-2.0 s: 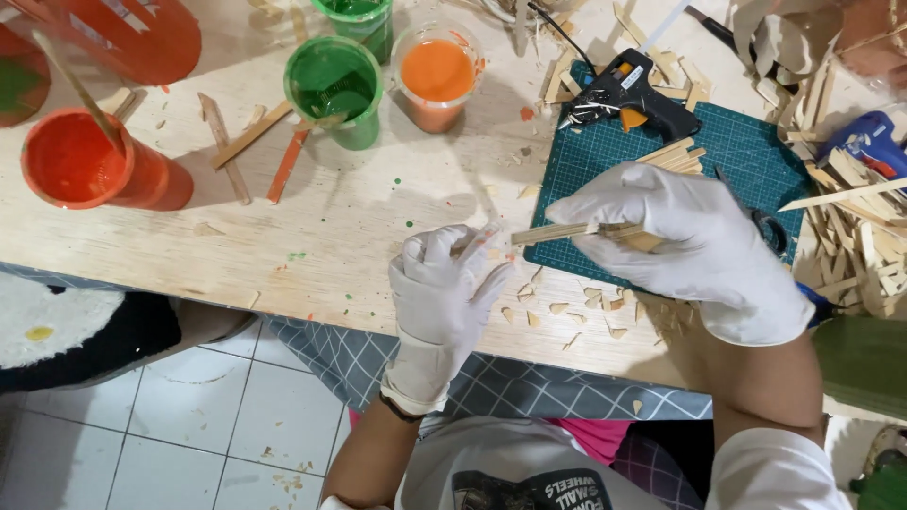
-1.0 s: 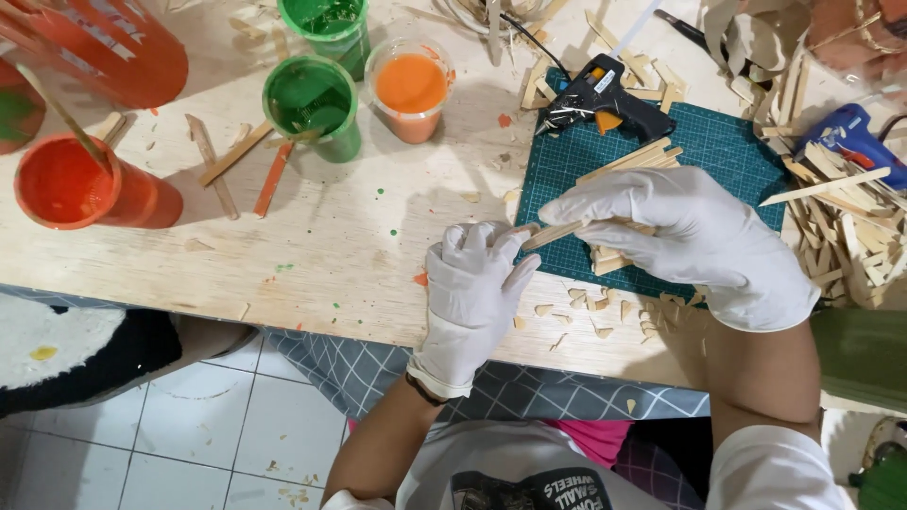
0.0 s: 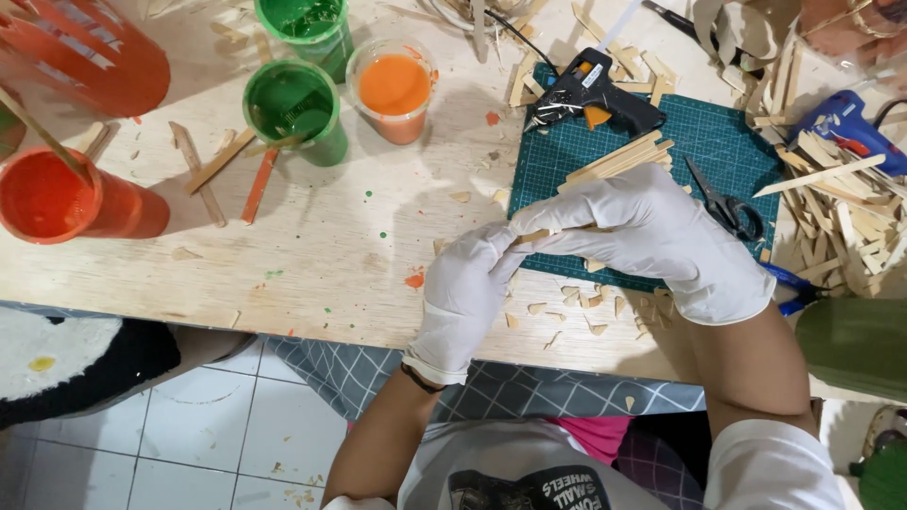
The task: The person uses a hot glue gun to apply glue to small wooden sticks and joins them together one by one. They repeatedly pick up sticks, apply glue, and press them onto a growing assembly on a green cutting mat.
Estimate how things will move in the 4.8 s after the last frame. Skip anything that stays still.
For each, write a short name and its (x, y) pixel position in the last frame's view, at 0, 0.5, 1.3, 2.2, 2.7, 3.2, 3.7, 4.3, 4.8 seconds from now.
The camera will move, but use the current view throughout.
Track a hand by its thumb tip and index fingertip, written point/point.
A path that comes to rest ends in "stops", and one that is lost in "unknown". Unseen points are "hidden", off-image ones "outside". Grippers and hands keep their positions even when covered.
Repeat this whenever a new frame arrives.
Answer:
stack of wooden craft sticks: (560, 234) (529, 233) (570, 280) (565, 282) (562, 267) (549, 260) (544, 287) (581, 297) (553, 301)
left hand: (521, 244)/(517, 216) (522, 251)/(510, 234) (559, 317)/(565, 309) (533, 332)/(559, 359) (547, 356)/(510, 373) (526, 316)/(529, 280) (541, 327)/(535, 304) (487, 366)/(509, 311) (526, 337)/(560, 316)
right hand: (515, 249)/(506, 221) (512, 258)/(503, 236) (557, 251)/(541, 238) (590, 237)/(541, 240) (576, 241)/(525, 238) (533, 300)/(506, 284) (533, 300)/(511, 280) (588, 262)/(550, 255) (588, 262)/(514, 233)

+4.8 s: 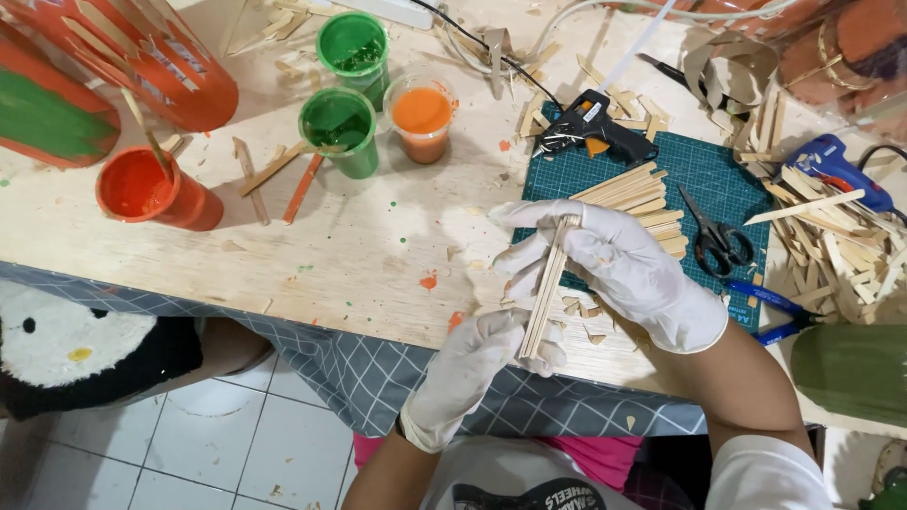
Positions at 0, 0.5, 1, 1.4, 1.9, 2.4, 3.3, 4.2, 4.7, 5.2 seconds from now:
stack of wooden craft sticks: (546, 289) (524, 274) (537, 290) (535, 284) (524, 287) (529, 286) (523, 278) (546, 347) (587, 352) (588, 375)
left hand: (523, 328)/(556, 313) (508, 319)/(515, 336) (510, 346)/(523, 351) (519, 336)/(495, 363) (513, 331)/(528, 338) (512, 334)/(510, 354) (502, 329)/(509, 320) (562, 353)/(565, 329) (544, 377)/(540, 397) (576, 383)/(567, 423)
right hand: (568, 241)/(511, 222) (524, 300)/(494, 268) (530, 311)/(511, 290) (523, 309)/(516, 293) (511, 338)/(497, 318) (519, 298)/(507, 292) (545, 262)/(525, 252) (591, 270)/(579, 342) (660, 247)/(617, 344) (757, 285)/(650, 357)

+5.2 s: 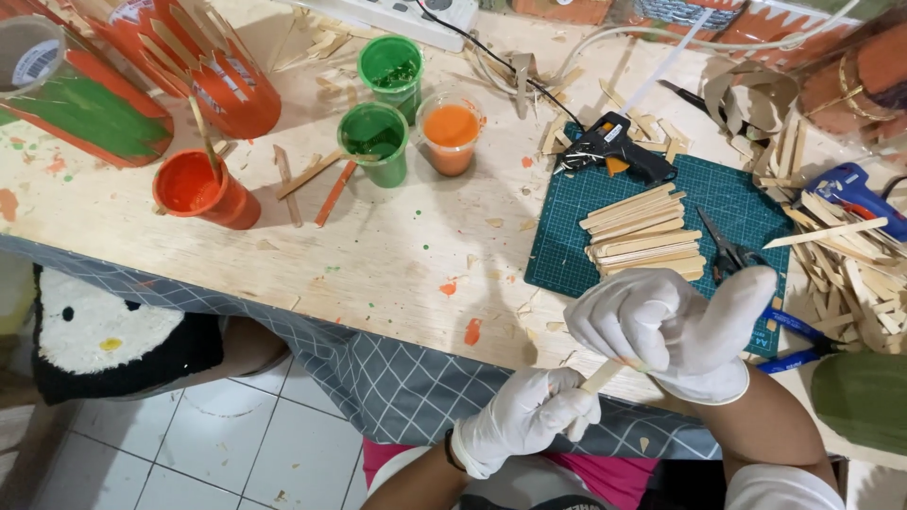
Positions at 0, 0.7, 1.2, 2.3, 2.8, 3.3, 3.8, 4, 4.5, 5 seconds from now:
stack of wooden craft sticks: (601, 377) (607, 390) (605, 396) (544, 342) (544, 333) (550, 295) (505, 273) (488, 272) stops
left hand: (588, 389)/(578, 430) (585, 375)/(587, 376) (596, 358)/(600, 423) (513, 342)/(522, 356) (509, 339)/(517, 356) (518, 347)/(503, 344) (456, 310)/(448, 329) (449, 301)/(448, 286) (457, 304)/(447, 283) (456, 300)/(445, 279)
right hand: (762, 285)/(661, 358) (684, 338)/(645, 362) (644, 341)/(631, 370) (515, 348)/(558, 356) (522, 340)/(551, 346) (586, 233)/(589, 305) (632, 201)/(639, 223) (636, 245)/(625, 228) (637, 255)/(630, 243) (616, 252)/(611, 239)

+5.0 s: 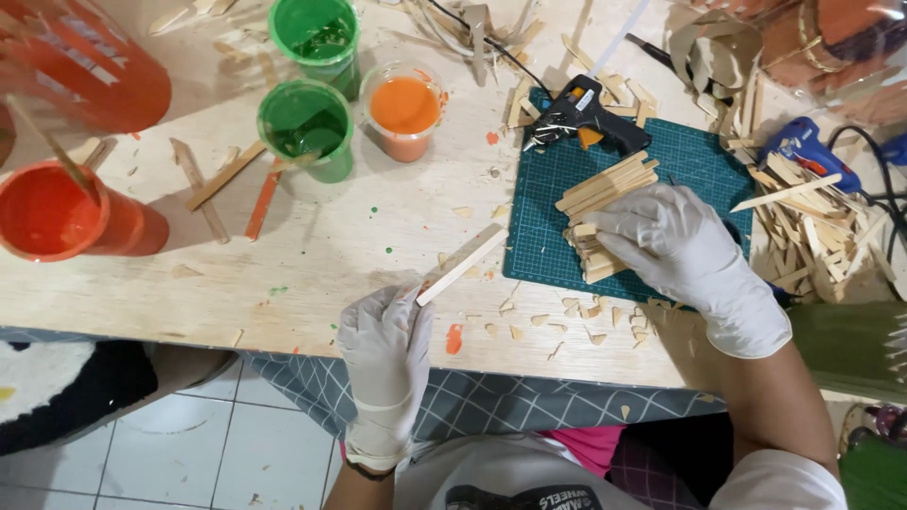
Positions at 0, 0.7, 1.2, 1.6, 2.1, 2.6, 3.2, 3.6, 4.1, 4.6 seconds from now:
stack of wooden craft sticks: (461, 268) (427, 295) (427, 294) (460, 266) (454, 273) (442, 243) (441, 246) (441, 242) (452, 237) (451, 236)
single wooden craft stick: (590, 229) (441, 286) (443, 281) (498, 217) (462, 267) (449, 237) (449, 238) (473, 231) (531, 253) (531, 253)
left hand: (430, 307)/(414, 286) (420, 310)/(403, 290) (424, 310)/(405, 293) (428, 307)/(412, 292) (428, 305)/(413, 285) (410, 272)/(398, 263) (413, 277)/(398, 264) (414, 271)/(397, 259) (415, 273)/(398, 256) (423, 272)/(397, 259)
right hand: (598, 236)/(592, 223) (454, 286)/(456, 278) (458, 289)/(452, 280) (526, 238)/(521, 221) (505, 245)/(494, 232) (497, 221)/(506, 214) (488, 218)/(482, 212) (514, 217)/(504, 194) (580, 159)/(640, 82) (576, 145)/(609, 94)

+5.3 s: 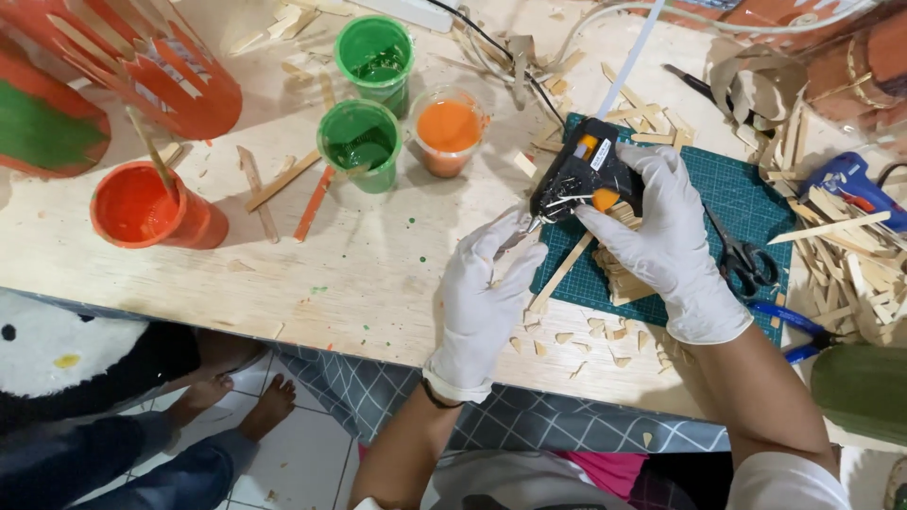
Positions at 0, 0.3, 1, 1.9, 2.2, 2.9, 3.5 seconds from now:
stack of wooden craft sticks: (516, 242) (518, 235) (457, 279) (449, 274) stops
black hot glue gun: (588, 169) (587, 172) (494, 228) (485, 230) (487, 229) (498, 221) (487, 226)
left hand: (544, 253)/(520, 220) (520, 262)/(506, 247) (446, 297)/(429, 272) (452, 283)/(436, 279) (450, 286)/(438, 281) (450, 278)/(431, 275) (447, 285)/(427, 268)
right hand: (580, 215)/(622, 151) (580, 215)/(620, 155) (506, 253)/(522, 202) (502, 253)/(511, 206) (505, 249)/(515, 206) (519, 241)/(527, 201) (510, 242)/(520, 202)

